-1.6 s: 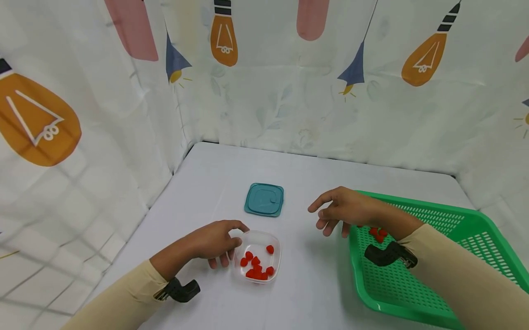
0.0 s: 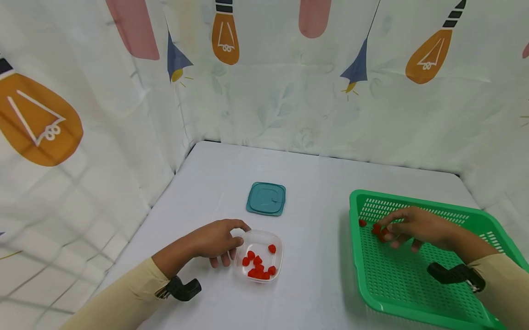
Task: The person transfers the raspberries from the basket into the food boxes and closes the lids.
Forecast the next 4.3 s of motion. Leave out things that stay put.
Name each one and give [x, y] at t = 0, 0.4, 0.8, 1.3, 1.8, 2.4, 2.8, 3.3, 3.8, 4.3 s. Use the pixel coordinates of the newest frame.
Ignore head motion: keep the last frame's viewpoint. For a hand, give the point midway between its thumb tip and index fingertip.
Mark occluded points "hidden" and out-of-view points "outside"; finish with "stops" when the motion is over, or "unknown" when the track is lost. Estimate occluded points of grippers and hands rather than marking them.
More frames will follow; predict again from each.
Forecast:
red raspberry: [383, 237] [383, 237] [383, 237] [385, 241] [383, 240] [380, 217] [365, 205] [341, 202] [317, 205] [296, 217]
right hand: [379, 229] [382, 235] [381, 239] [382, 242] [379, 242] [376, 215] [360, 204] [335, 203] [310, 206] [287, 219]

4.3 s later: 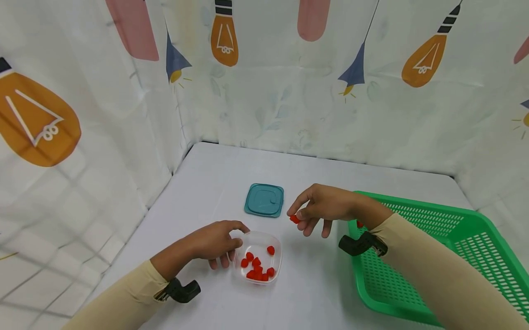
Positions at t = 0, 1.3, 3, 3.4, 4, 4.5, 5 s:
red raspberry: [295, 218] [268, 259] stops
red raspberry: hidden hidden [384, 234] [384, 234] [387, 238] [381, 228] [375, 212]
right hand: [287, 220] [302, 218] [382, 233] [381, 236] [382, 241] [377, 229] [370, 212]

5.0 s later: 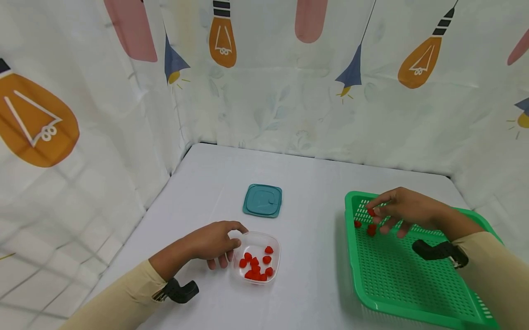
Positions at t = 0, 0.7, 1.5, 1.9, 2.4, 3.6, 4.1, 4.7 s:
red raspberry: [372, 212] [347, 201] [313, 202] [297, 205] [282, 211] [247, 248] stops
right hand: [367, 211] [341, 202] [304, 203] [289, 206] [272, 213] [268, 231] [304, 217] [344, 212]

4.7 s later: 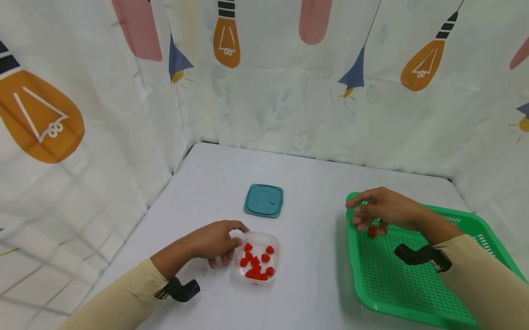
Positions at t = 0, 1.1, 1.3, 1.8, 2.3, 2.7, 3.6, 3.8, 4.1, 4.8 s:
red raspberry: [372, 233] [372, 233] [372, 233] [372, 236] [369, 232] [365, 220] [348, 203] [340, 202] [326, 201] [299, 212]
right hand: [346, 213] [369, 229] [368, 232] [366, 237] [363, 232] [360, 218] [344, 205] [335, 204] [320, 203] [291, 214]

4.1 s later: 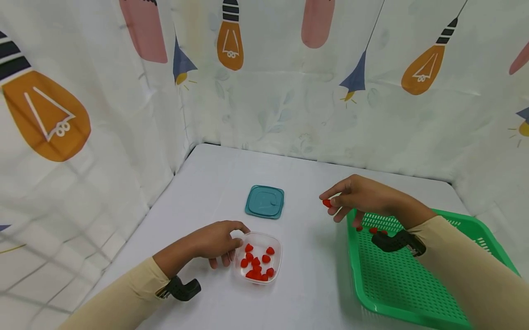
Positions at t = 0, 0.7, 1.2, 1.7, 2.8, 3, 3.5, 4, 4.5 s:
red raspberry: [326, 203] [300, 213] [281, 229] [260, 247] stops
right hand: [321, 204] [292, 215] [272, 233] [272, 235] [360, 217] [370, 220] [379, 227] [380, 234] [380, 240]

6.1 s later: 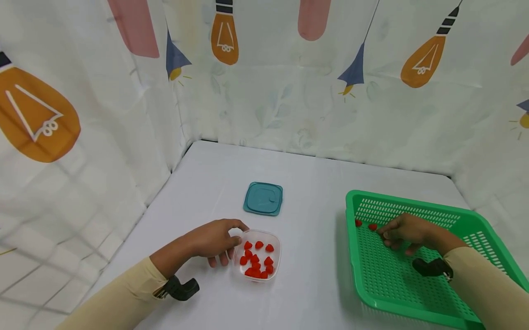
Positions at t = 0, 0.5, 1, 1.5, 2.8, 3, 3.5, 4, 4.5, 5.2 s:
red raspberry: [383, 236] [382, 235] [383, 236] [379, 224] [327, 200] [316, 202] [289, 215] [269, 229] [243, 252] [243, 252]
right hand: [379, 236] [379, 236] [379, 235] [374, 227] [319, 202] [308, 203] [280, 218] [258, 232] [265, 229] [328, 210]

